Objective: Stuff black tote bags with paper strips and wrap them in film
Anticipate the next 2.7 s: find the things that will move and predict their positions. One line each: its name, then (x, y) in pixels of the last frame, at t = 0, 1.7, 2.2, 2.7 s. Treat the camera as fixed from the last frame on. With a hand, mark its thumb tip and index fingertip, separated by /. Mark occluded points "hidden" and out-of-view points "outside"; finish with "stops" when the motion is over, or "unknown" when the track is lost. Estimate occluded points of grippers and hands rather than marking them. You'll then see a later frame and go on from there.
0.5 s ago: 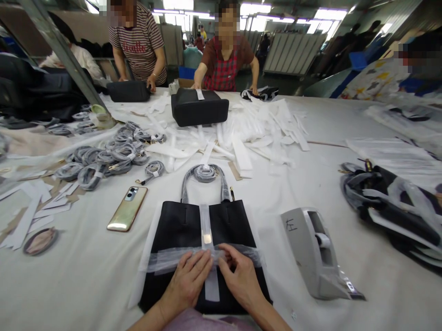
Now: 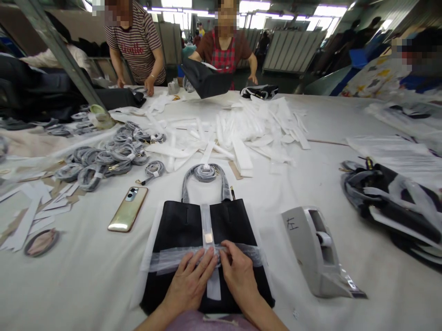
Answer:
right hand: (228, 250)/(222, 244) (389, 313)/(377, 322) (370, 327)/outside (303, 313)/(302, 311)

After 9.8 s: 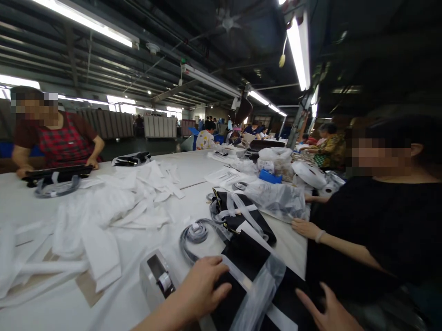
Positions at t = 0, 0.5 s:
black tote bag wrapped in film strips: (259, 287) (248, 279)
left hand: (226, 278)/(227, 267) (224, 294)/(220, 276)
right hand: (289, 277)/(304, 267) (245, 243)/(246, 246)

